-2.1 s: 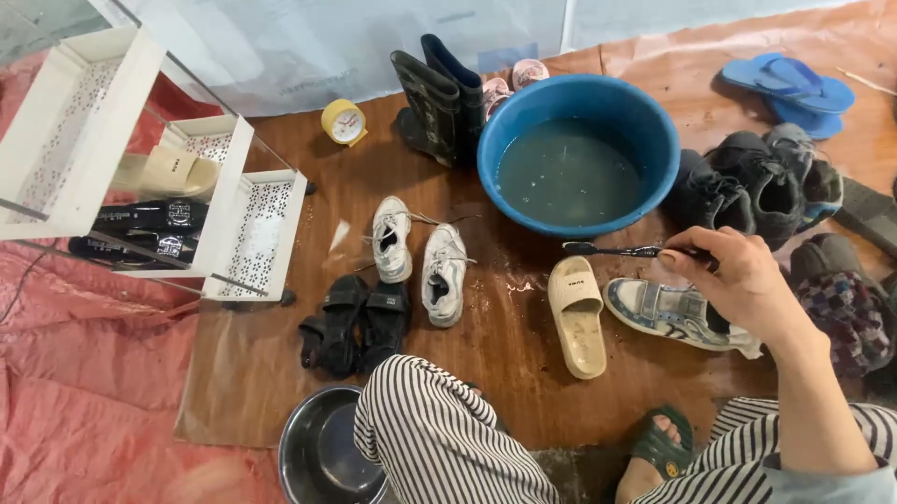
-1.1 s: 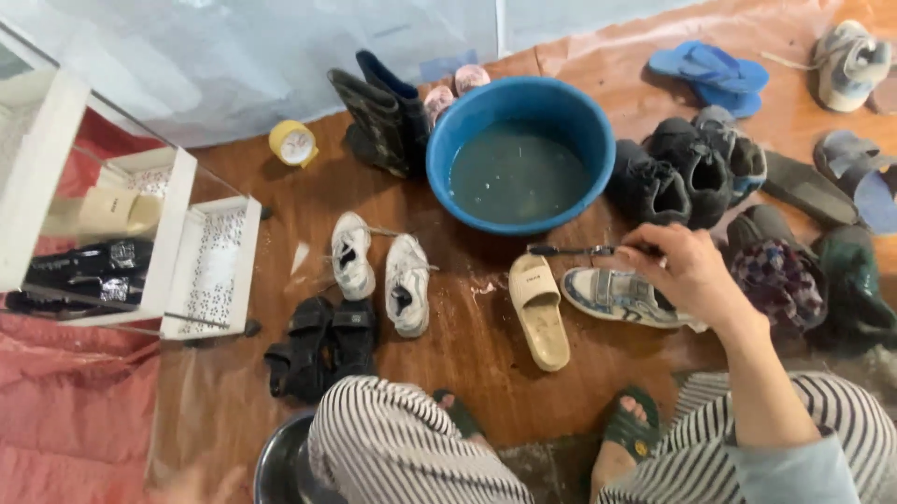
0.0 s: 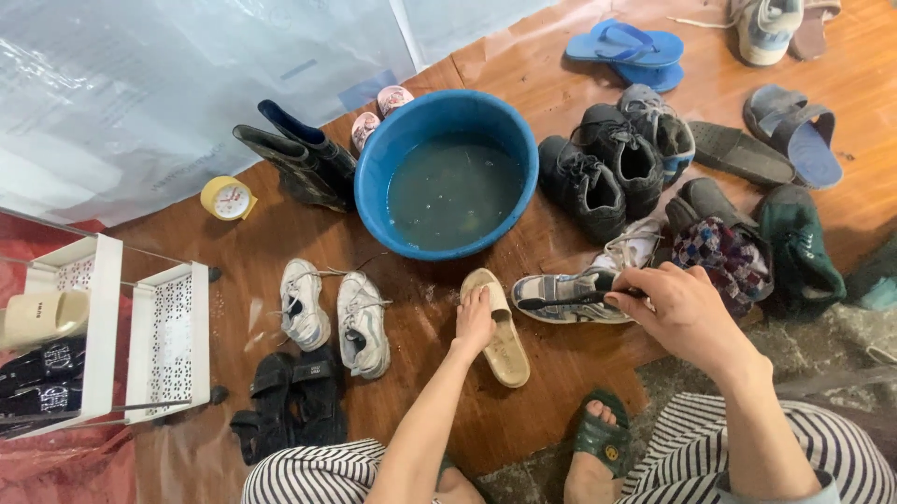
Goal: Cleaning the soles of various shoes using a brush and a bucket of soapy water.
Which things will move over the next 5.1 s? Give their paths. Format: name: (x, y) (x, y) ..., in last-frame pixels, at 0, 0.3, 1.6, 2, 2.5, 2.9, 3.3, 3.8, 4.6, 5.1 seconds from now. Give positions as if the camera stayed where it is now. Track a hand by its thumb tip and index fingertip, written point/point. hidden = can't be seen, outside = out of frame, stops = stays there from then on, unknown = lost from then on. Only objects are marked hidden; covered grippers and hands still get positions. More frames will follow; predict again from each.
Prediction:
beige slide sandal: (498, 329) (497, 335) (401, 292) (401, 303) (400, 296) (411, 301) (403, 305) (406, 305) (409, 312) (420, 312)
black toothbrush: (580, 298) (572, 301) (470, 310) (475, 294) (457, 284) (433, 326) (435, 329) (443, 288) (468, 277) (456, 319)
left hand: (486, 319)/(484, 288) (484, 318)/(480, 290) (396, 349)/(344, 346) (385, 347)/(348, 340) (396, 336)/(352, 341) (403, 336)/(362, 341) (396, 342)/(355, 341) (394, 345)/(366, 343) (405, 346)/(362, 338) (417, 342)/(367, 334)
right hand: (617, 299)/(622, 294) (611, 301)/(617, 296) (505, 310)/(505, 301) (511, 299)/(502, 284) (498, 285)/(488, 276) (457, 325)/(455, 317) (470, 332)/(463, 315) (472, 295)/(471, 286) (489, 285)/(490, 278) (483, 310)/(480, 303)

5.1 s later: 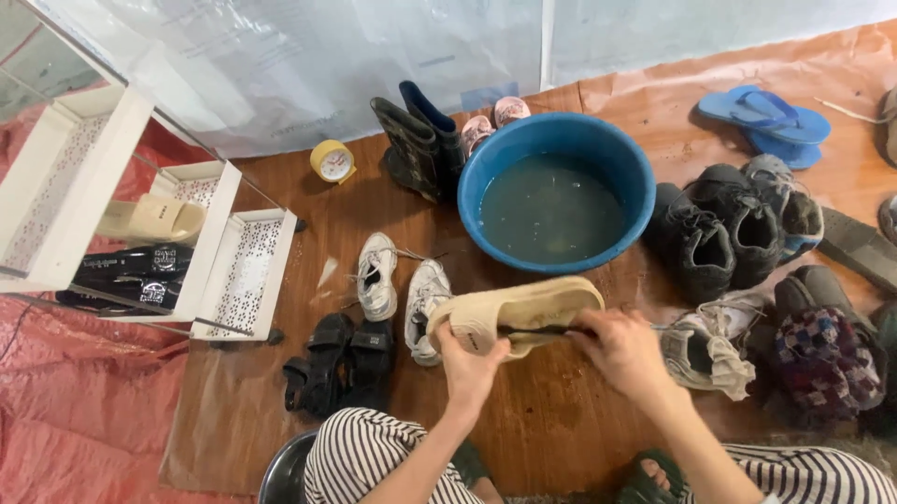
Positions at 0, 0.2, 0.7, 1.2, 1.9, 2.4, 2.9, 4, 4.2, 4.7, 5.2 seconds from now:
beige slide sandal: (513, 314) (502, 313) (518, 312) (515, 313) (505, 303) (502, 292) (499, 297) (512, 295) (514, 297) (536, 307) (534, 306)
black toothbrush: (549, 330) (585, 303) (546, 331) (559, 321) (544, 338) (565, 320) (560, 326) (547, 322) (548, 326) (528, 335) (542, 325)
left hand: (508, 341)/(456, 319) (498, 337)/(449, 318) (506, 340)/(460, 318) (507, 343)/(458, 312) (498, 344)/(451, 314) (490, 345)/(443, 312) (491, 345)/(444, 312) (496, 346)/(447, 313) (500, 345)/(454, 311) stops
right hand: (581, 330)/(579, 322) (610, 316)/(612, 307) (575, 332)/(580, 327) (585, 325)/(587, 319) (579, 336)/(571, 326) (592, 330)/(600, 320) (586, 330)/(593, 326) (580, 326)/(584, 321) (576, 334)/(578, 322) (554, 338)/(558, 332) (567, 333)/(577, 330)

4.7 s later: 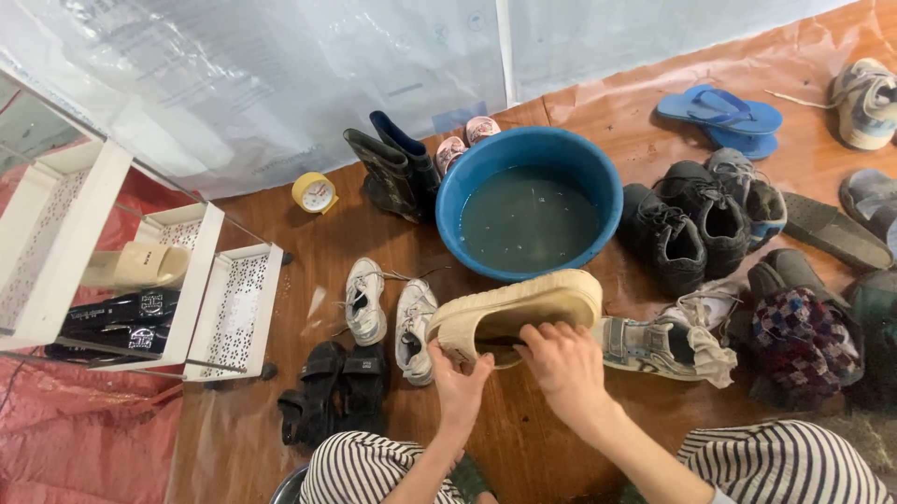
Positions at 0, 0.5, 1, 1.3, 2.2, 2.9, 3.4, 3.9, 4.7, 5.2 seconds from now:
beige slide sandal: (512, 312) (510, 312) (503, 296) (494, 292) (515, 301) (512, 301) (507, 302) (490, 301) (493, 299) (473, 295)
black toothbrush: (505, 340) (516, 329) (495, 325) (504, 322) (508, 332) (513, 321) (527, 318) (510, 336) (507, 331) (536, 299)
left hand: (490, 357)/(446, 326) (486, 356)/(450, 327) (470, 350)/(451, 326) (466, 345)/(446, 326) (493, 349)/(455, 326) (484, 350)/(460, 329) (483, 346)/(451, 324) (479, 347)/(437, 329) (482, 344)/(434, 326) (465, 337)/(428, 328)
right hand: (530, 341)/(532, 335) (540, 334)/(550, 331) (533, 352)/(522, 334) (540, 344)/(529, 328) (540, 339)/(534, 332) (546, 337)/(534, 318) (560, 334)/(554, 322) (545, 343)/(532, 329) (554, 331)/(535, 320) (577, 310)/(566, 296)

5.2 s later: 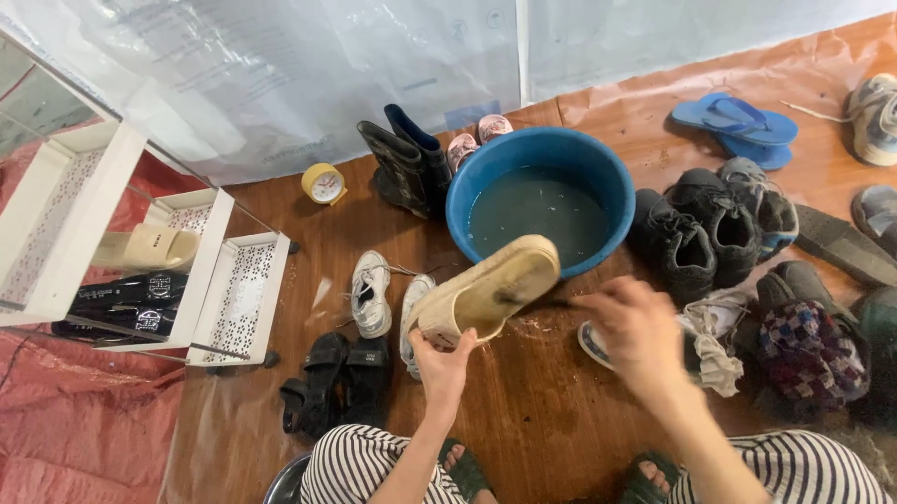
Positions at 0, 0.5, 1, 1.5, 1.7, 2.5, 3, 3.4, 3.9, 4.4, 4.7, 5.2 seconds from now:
beige slide sandal: (485, 294) (485, 304) (491, 306) (483, 306) (488, 309) (462, 308) (470, 307) (473, 332) (485, 343) (511, 362) (495, 364) (503, 364)
black toothbrush: (549, 301) (559, 296) (515, 335) (558, 288) (512, 312) (590, 299) (598, 310) (607, 289) (578, 268) (562, 234) (551, 251) (559, 259)
left hand: (475, 335)/(438, 325) (468, 333)/(436, 325) (471, 333)/(440, 326) (470, 336)/(436, 328) (472, 334)/(435, 328) (462, 347)/(419, 330) (465, 354)/(424, 328) (466, 348)/(426, 328) (460, 349)/(463, 344) (507, 377)/(509, 371) stops
right hand: (591, 314)/(580, 299) (593, 315)/(582, 301) (559, 334)/(548, 320) (579, 305)/(573, 292) (548, 323)/(542, 314) (617, 320)/(608, 298) (623, 324)/(616, 305) (639, 325)/(629, 303) (605, 297)/(600, 279) (585, 247)/(587, 250) (574, 256)/(573, 257) (573, 248)/(579, 247)

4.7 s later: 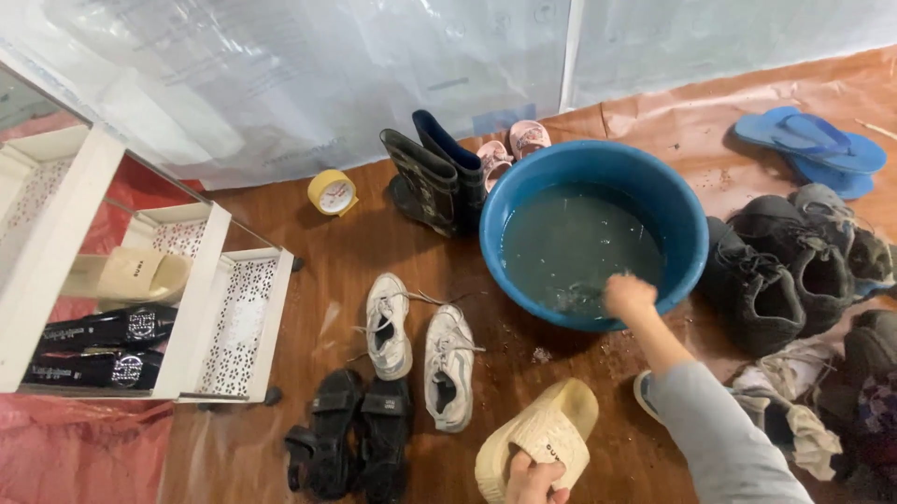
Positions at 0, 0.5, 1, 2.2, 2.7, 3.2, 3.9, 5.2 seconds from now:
beige slide sandal: (540, 441) (551, 443) (549, 445) (569, 464) (566, 438) (555, 423) (563, 407) (565, 389)
black toothbrush: (591, 291) (601, 300) (603, 309) (630, 333) (718, 398) (726, 414) (654, 433) (624, 437)
left hand: (555, 472)/(549, 448) (559, 472)/(552, 448) (557, 471)/(551, 446) (558, 474)/(555, 457) (504, 448)/(516, 433) (487, 431)/(504, 423) (489, 434)/(500, 414) (494, 429)/(509, 410)
right hand: (620, 299)/(618, 299) (618, 289)/(625, 287) (623, 287)/(625, 291) (668, 350)/(668, 333) (781, 456)/(737, 424) (799, 467)/(766, 437) (704, 449)/(684, 426) (722, 448)/(684, 418)

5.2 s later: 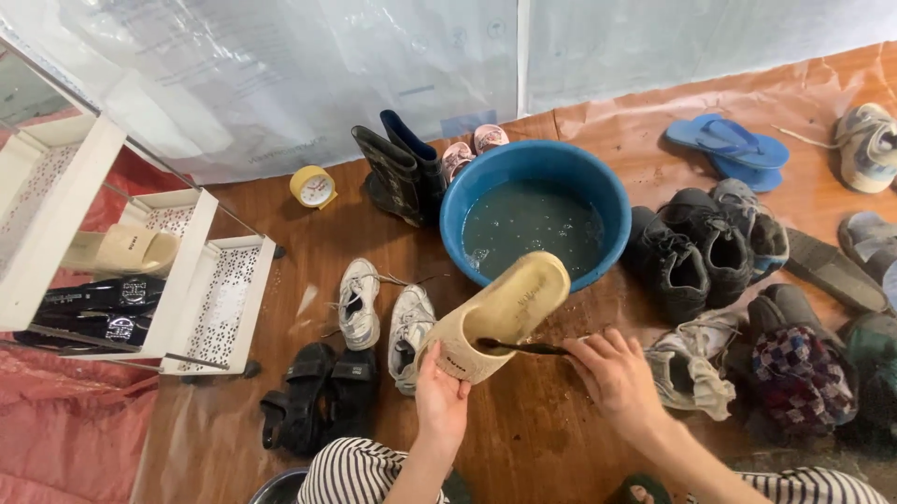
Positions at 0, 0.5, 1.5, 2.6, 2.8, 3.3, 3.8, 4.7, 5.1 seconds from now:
beige slide sandal: (495, 318) (499, 321) (484, 344) (468, 329) (471, 329) (461, 330) (463, 328) (471, 328) (481, 329)
black toothbrush: (534, 347) (564, 307) (606, 323) (580, 336) (554, 335) (594, 334) (587, 331) (599, 337) (559, 336)
left hand: (436, 347)/(451, 336) (443, 348)/(459, 336) (430, 359)/(426, 343) (424, 360)/(425, 342) (430, 360)/(436, 343) (418, 364)/(414, 350) (418, 363)/(411, 347) (422, 370)/(418, 353) (442, 366)/(436, 352)
right hand: (604, 351)/(577, 330) (609, 324)/(598, 305) (640, 337)/(639, 325) (611, 343)/(615, 333) (581, 342)/(584, 337) (620, 341)/(623, 336) (614, 337)/(617, 328) (628, 344)/(627, 343) (586, 344)/(585, 339)

